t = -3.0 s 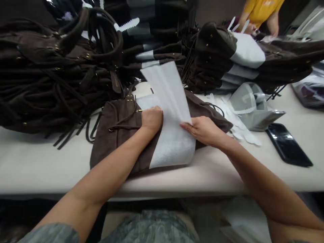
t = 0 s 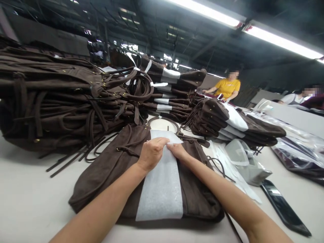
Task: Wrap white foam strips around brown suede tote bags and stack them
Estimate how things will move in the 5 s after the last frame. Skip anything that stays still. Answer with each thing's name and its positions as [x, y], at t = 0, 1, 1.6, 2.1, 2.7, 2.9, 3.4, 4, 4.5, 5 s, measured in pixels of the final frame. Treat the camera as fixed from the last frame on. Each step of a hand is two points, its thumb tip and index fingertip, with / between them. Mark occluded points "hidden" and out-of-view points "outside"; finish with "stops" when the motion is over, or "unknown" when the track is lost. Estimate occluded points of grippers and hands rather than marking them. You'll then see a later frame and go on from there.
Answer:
white foam strip: [162, 175] [160, 177] [162, 169] [159, 171] [158, 171] [161, 169] [158, 172] [159, 174] [156, 172] [156, 176]
left hand: [163, 144]/[171, 142] [157, 139]/[160, 137] [165, 151]/[166, 148] [157, 144]/[160, 153] [158, 149]/[157, 151] [161, 152]/[159, 155] [157, 149]/[154, 148] [164, 153]/[163, 154] [157, 147]/[153, 148] [166, 150]/[161, 151]
right hand: [165, 144]/[167, 149] [167, 144]/[166, 146] [168, 131]/[167, 136] [163, 139]/[165, 144] [172, 133]/[175, 136] unknown

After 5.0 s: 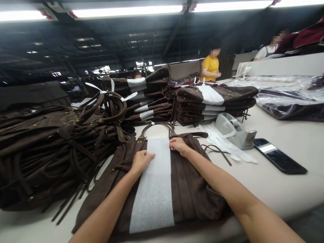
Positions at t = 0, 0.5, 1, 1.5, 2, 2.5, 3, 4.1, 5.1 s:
white foam strip: [155, 181] [157, 181] [157, 179] [156, 179] [156, 178] [157, 173] [156, 173] [160, 180] [157, 177]
left hand: [155, 154]/[152, 156] [155, 156]/[152, 156] [156, 152]/[154, 153] [152, 151]/[151, 153] [152, 150]/[150, 150] [158, 153]/[156, 155] [154, 148]/[154, 152] [151, 144]/[153, 148] [153, 164]/[149, 164]
right hand: [167, 145]/[169, 144] [168, 145]/[169, 144] [167, 145]/[169, 144] [168, 148]/[167, 146] [165, 146]/[162, 145] [165, 123]/[164, 127] [158, 138]/[159, 141] [159, 169]/[156, 169] [157, 165]/[153, 162]

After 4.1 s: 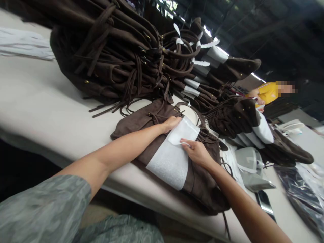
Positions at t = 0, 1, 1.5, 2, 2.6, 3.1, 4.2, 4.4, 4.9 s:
left hand: [185, 121]/[182, 125] [180, 137]/[176, 135] unknown
right hand: [183, 145]/[178, 143] [185, 142]/[181, 137] [179, 149]/[176, 143] [177, 151]/[173, 147] [179, 151]/[176, 144] [180, 150]/[177, 144] [181, 153]/[177, 148] [181, 154]/[176, 152] [195, 136]/[193, 140]

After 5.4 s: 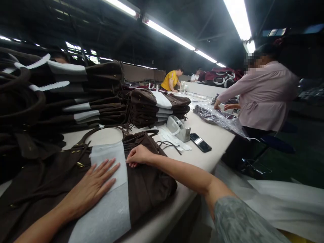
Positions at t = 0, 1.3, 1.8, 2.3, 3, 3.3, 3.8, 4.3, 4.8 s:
white foam strip: [106, 189] [106, 185] [102, 200] [108, 191] [109, 192] [108, 191] [105, 196] [110, 181] [108, 185]
piece of clear tape: hidden [188, 130] [187, 139] [114, 178] [119, 184] [119, 187] stops
piece of clear tape: hidden hidden hidden hidden hidden hidden hidden [182, 126] [189, 132]
right hand: [126, 161]/[127, 160] [188, 129]/[190, 133] [188, 135]/[188, 137] [109, 179]/[110, 181] [115, 187]/[118, 184] [113, 202]/[123, 194] [185, 118]/[186, 120] [183, 123]/[184, 126] [191, 132]/[191, 135]

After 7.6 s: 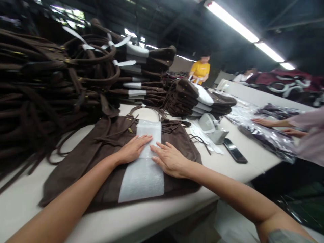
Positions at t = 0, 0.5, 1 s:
white foam strip: [145, 159] [146, 152] [147, 151]
right hand: [152, 158]/[148, 147] [221, 123]/[222, 126] [226, 121]/[227, 124]

